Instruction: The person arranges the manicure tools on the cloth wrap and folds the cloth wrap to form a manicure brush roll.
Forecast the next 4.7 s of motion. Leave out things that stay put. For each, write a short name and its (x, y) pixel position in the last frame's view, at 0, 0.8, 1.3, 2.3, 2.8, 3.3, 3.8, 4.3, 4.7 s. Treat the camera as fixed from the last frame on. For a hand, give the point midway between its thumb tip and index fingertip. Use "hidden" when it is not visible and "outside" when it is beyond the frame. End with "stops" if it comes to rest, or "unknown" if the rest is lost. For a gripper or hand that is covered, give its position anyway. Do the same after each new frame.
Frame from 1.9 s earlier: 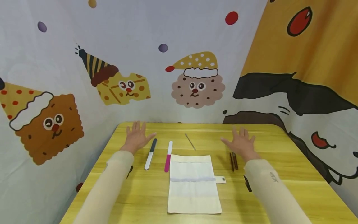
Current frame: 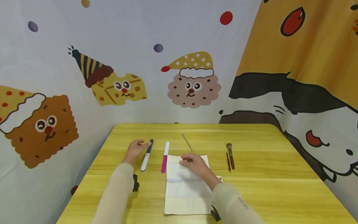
gray and white nail file: (147, 155) (147, 155) (147, 155) (148, 153) (148, 149) (153, 145) (162, 144) (175, 147) (178, 153)
cream cloth wrap: (190, 184) (190, 184) (192, 182) (195, 178) stops
left hand: (147, 142) (148, 149) (149, 150) (150, 151) (149, 147) (155, 141) (164, 140) (176, 143) (178, 149)
right hand: (181, 161) (174, 182) (178, 181) (182, 177) (183, 176) stops

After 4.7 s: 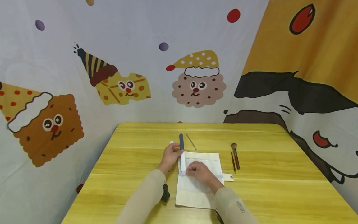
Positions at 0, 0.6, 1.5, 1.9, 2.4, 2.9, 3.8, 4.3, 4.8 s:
gray and white nail file: (182, 153) (183, 162) (184, 164) (183, 163) (183, 172) (182, 169) stops
left hand: (183, 149) (183, 158) (189, 148) (186, 146) (185, 155) (182, 152) stops
right hand: (187, 174) (187, 173) (187, 174) (187, 174) (187, 173) (187, 174) (185, 192) (187, 190) (187, 187)

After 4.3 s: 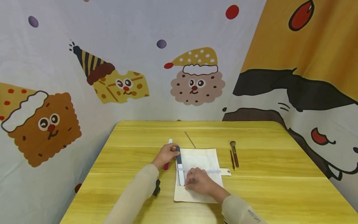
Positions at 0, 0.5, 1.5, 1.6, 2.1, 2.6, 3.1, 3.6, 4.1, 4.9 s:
pink and white nail file: (167, 165) (167, 165) (167, 165) (167, 165) (167, 165) (167, 165) (167, 151) (160, 150) (161, 145) (186, 146)
left hand: (179, 150) (181, 150) (172, 144) (170, 142) (170, 140) (171, 142) (172, 143) (167, 141) (166, 132) (184, 133)
right hand: (187, 188) (186, 185) (193, 165) (194, 165) (193, 170) stops

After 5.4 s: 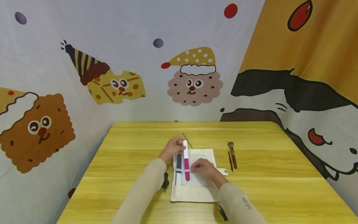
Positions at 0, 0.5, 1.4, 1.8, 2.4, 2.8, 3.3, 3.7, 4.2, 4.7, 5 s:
pink and white nail file: (186, 160) (187, 164) (187, 174) stops
left hand: (186, 144) (187, 149) (187, 158) (186, 156) (186, 155) (193, 162) (194, 169) (195, 172) stops
right hand: (193, 170) (192, 170) (191, 169) (191, 169) (206, 152) (227, 143) (235, 143) (237, 146) (235, 149) stops

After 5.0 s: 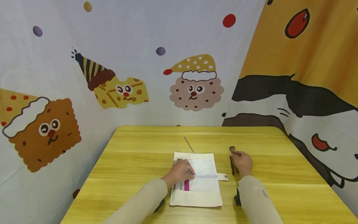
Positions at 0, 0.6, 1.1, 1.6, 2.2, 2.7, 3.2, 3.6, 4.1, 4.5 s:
fluffy brush with dark red handle: (234, 159) (234, 151) (222, 145) (206, 151) (199, 160) (196, 168) (196, 168) (195, 173) (196, 176) (195, 182)
right hand: (236, 154) (235, 149) (225, 137) (211, 143) (202, 153) (198, 160) (197, 159) (195, 164) (196, 167) (197, 172)

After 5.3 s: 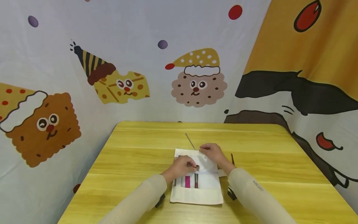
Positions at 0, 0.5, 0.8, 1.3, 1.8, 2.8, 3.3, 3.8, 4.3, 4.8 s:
thin metal cuticle pusher: (190, 141) (190, 141) (190, 141) (190, 141) (190, 141) (195, 139) (199, 137) (201, 141) (204, 144) (203, 153)
left hand: (197, 170) (197, 171) (197, 171) (197, 171) (197, 171) (197, 171) (197, 170) (197, 170) (202, 172) (202, 176)
right hand: (201, 149) (195, 143) (194, 143) (194, 144) (194, 144) (197, 142) (199, 137) (204, 137) (205, 140) (205, 146)

